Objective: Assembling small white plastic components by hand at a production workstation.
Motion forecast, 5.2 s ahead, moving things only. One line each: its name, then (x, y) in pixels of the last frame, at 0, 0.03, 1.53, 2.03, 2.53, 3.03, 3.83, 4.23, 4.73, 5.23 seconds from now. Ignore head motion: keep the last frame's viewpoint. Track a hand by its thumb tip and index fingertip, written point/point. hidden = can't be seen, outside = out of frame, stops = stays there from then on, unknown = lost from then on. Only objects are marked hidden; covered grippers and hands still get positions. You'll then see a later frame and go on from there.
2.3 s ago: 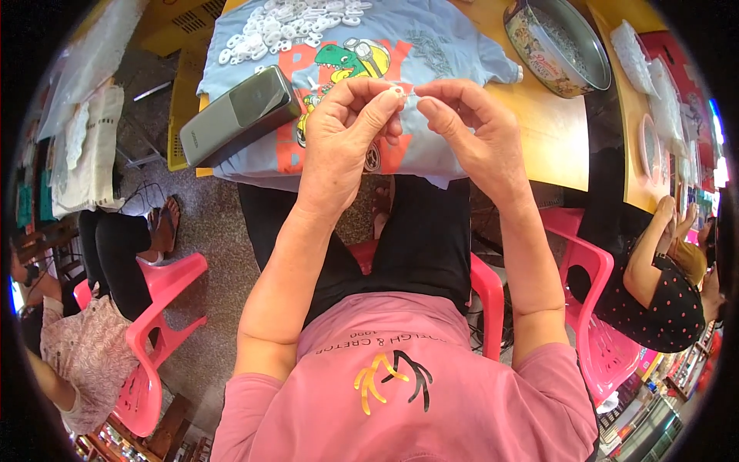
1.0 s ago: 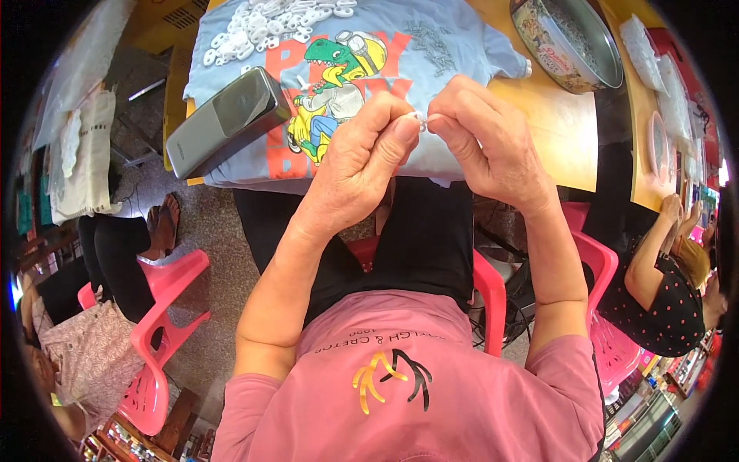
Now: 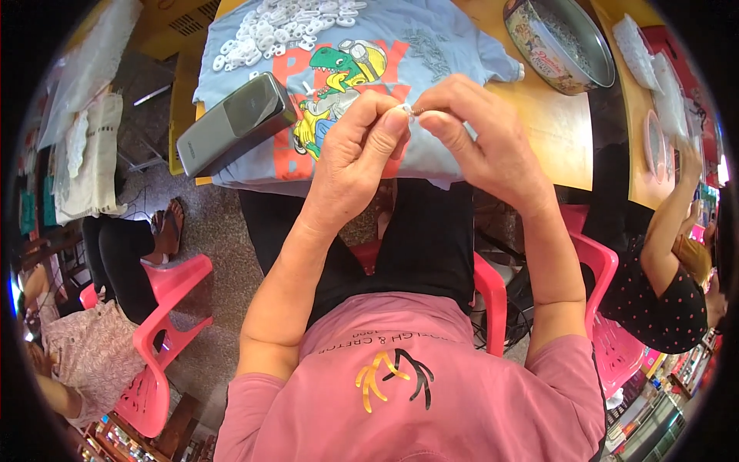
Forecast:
white plastic clip half: (405, 110) (406, 110) (404, 115) (400, 116) (393, 106) (392, 105) (392, 105) (381, 101) (374, 97) (362, 92)
small metal spring: (413, 115) (415, 114) (411, 121) (407, 123) (404, 107) (404, 105) (404, 107) (392, 102) (383, 95) (373, 89)
white plastic clip half: hidden hidden hidden hidden hidden hidden hidden (383, 48) (417, 80) (414, 98)
left hand: (402, 115)/(404, 127) (401, 115)/(403, 127) (401, 121)/(403, 136) (398, 123)/(402, 130) (388, 112)/(396, 127) (387, 110)/(395, 125) (387, 110)/(395, 127) (379, 107)/(388, 126) (364, 103)/(379, 112) (353, 97)/(372, 107)
right hand: (431, 114)/(437, 110) (435, 112)/(441, 109) (419, 115)/(426, 118) (407, 115)/(413, 117) (411, 55)/(404, 56) (355, 20)/(360, 14) (351, 29)/(358, 19) (392, 45)/(381, 49) (439, 80)/(411, 68) (427, 98)/(410, 86)

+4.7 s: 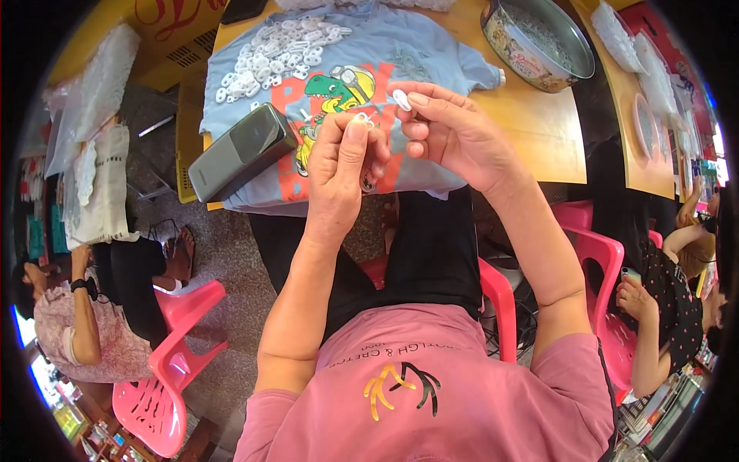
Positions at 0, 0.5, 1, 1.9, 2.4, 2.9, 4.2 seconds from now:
white plastic clip half: (363, 119) (352, 116) (366, 121) (342, 118) (345, 118) (367, 124) (376, 126)
small metal spring: (371, 117) (361, 112) (375, 119) (351, 117) (354, 115) (375, 128) (384, 130)
white plastic clip half: (401, 99) (400, 116) (400, 118) (399, 123) (388, 123) (387, 123) (392, 113)
left hand: (354, 126)/(369, 133) (344, 121)/(362, 128) (360, 127)/(375, 137) (334, 125)/(352, 135) (338, 125)/(356, 135) (357, 128)/(372, 140) (373, 131)/(386, 137)
right hand: (420, 97)/(395, 89) (412, 114)/(396, 105) (417, 117)/(406, 110) (405, 128)/(395, 115) (401, 126)/(376, 117) (407, 119)/(394, 115) (406, 117)/(389, 103)

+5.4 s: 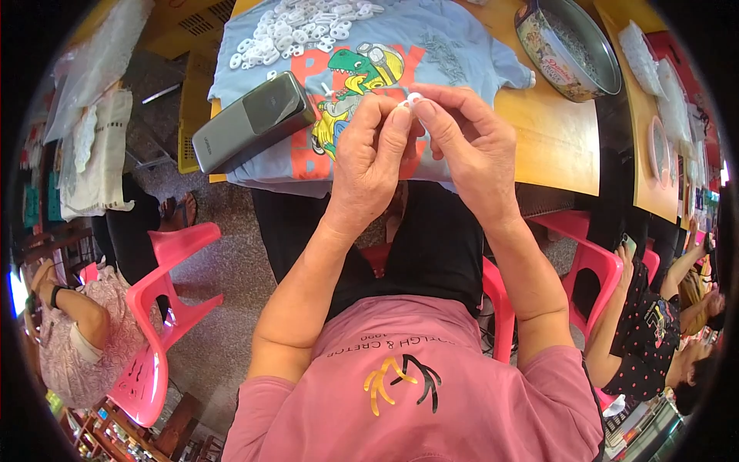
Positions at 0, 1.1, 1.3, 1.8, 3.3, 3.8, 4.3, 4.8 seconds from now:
white plastic clip half: (404, 105) (409, 145) (410, 145) (424, 72) hidden hidden hidden hidden
white plastic clip half: (415, 100) (413, 137) (414, 138) (425, 69) hidden hidden hidden hidden
white plastic clip half: hidden hidden hidden hidden (350, 37) (425, 111) (423, 117) (420, 124)
left hand: (403, 112)/(408, 125) (428, 158)/(433, 99) (427, 155)/(436, 104) (433, 139)/(397, 59) (417, 125)/(426, 116) (417, 125)/(416, 106) (416, 125)/(416, 114) (411, 127)/(410, 116)
right hand: (424, 108)/(416, 89) (426, 133)/(410, 134) (429, 135)/(412, 137) (433, 64)/(419, 54) (357, 31)/(348, 27) (438, 98)/(423, 100) (436, 120)/(428, 119) (455, 126)/(452, 120)

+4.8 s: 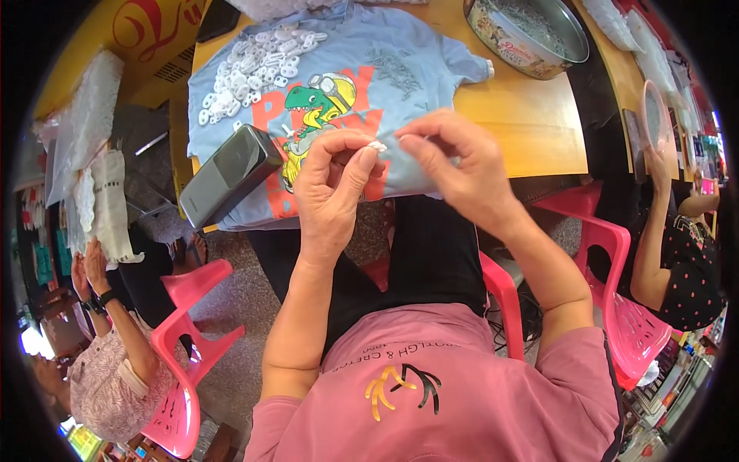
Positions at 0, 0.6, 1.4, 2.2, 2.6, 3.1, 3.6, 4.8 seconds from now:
white plastic clip half: (378, 147) (377, 147) (366, 131) (368, 131) (369, 131) (368, 128) (363, 125) (376, 141)
small metal spring: hidden hidden hidden (379, 133) (379, 137) (377, 126) (377, 127) (384, 150)
left hand: (369, 152)/(366, 141) (370, 154)/(368, 143) (360, 137)/(360, 127) unknown
right hand: (413, 140)/(410, 133) (432, 105)/(433, 97) (407, 127)/(400, 118) (388, 127)/(379, 127) (388, 126)/(383, 128) (381, 129)/(384, 128) (392, 128)/(381, 118) (388, 145)/(399, 143)

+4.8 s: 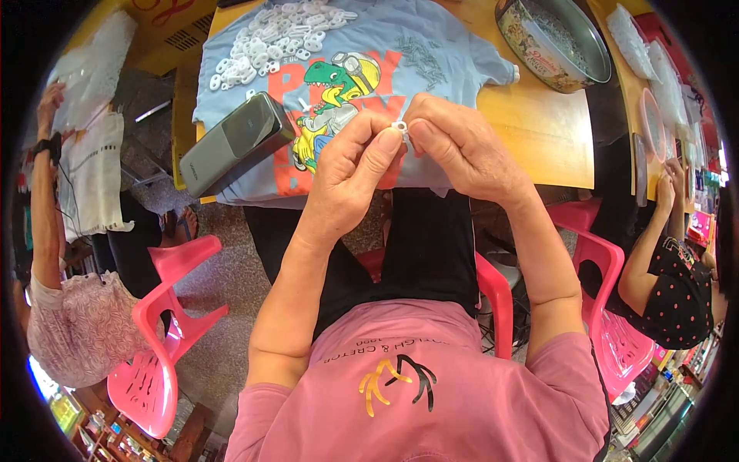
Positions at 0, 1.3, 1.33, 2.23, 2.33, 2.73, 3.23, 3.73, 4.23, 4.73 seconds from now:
white plastic clip half: (398, 127) (387, 114) (387, 113) (395, 113) (387, 113) (381, 110) (381, 109) (370, 104) (364, 105) (361, 103)
small metal spring: (405, 137) (400, 118) (400, 118) (395, 112) (395, 112) (393, 109) (392, 109) (381, 102) (374, 101) (370, 100)
white plastic clip half: hidden hidden hidden hidden hidden hidden (335, 40) (409, 82) (401, 110) (404, 117)
left hand: (394, 135)/(398, 146) (384, 119)/(391, 133) (384, 120)/(391, 134) (397, 121)/(401, 132) (387, 123)/(393, 134) (376, 119)/(385, 128) (381, 119)/(390, 129) (363, 114)/(378, 120) (357, 113)/(372, 121) (354, 112)/(374, 115)
right hand: (411, 132)/(421, 132) (418, 116)/(415, 126) (419, 115)/(416, 125) (398, 122)/(405, 119) (404, 111)/(408, 119) (332, 37)/(331, 24) (341, 43)/(342, 30) (423, 81)/(406, 72) (418, 105)/(392, 88) (418, 117)/(410, 109)

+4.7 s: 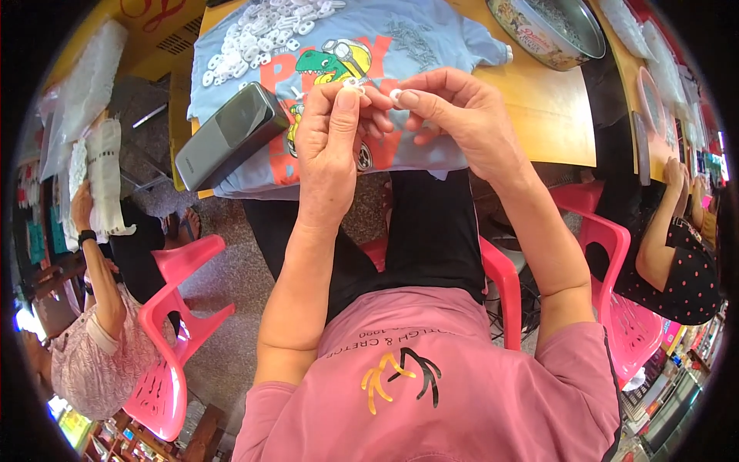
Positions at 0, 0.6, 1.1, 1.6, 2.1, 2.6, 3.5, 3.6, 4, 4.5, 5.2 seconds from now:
white plastic clip half: (352, 85) (361, 90) (362, 91) (368, 92) (371, 93) (376, 93) (379, 91) (385, 92) (379, 90) (373, 95) (380, 120)
small metal spring: (361, 82) (372, 90) (373, 91) (378, 94) (381, 95) (385, 96) hidden hidden hidden hidden hidden
white plastic clip half: (397, 98) (407, 95) (404, 94) (400, 93) (406, 86) (401, 88) (392, 88) (394, 87) (389, 86) (376, 90) (383, 112)
left hand: (346, 95)/(366, 97) (356, 98)/(372, 102) (355, 99)/(370, 102) (364, 99)/(377, 103) (366, 100)/(378, 107) (373, 99)/(383, 107) (377, 98)/(387, 106) (380, 101)/(389, 109) (379, 100)/(390, 106) (374, 104)/(386, 111) (381, 119)/(387, 111)
right hand: (411, 96)/(403, 90) (428, 86)/(412, 82) (425, 89)/(416, 70) (415, 95)/(407, 76) (419, 88)/(406, 73) (419, 82)/(400, 71) (404, 87)/(393, 74) (405, 87)/(394, 73) (402, 89)/(390, 72) (391, 92)/(379, 83) (399, 107)/(383, 107)

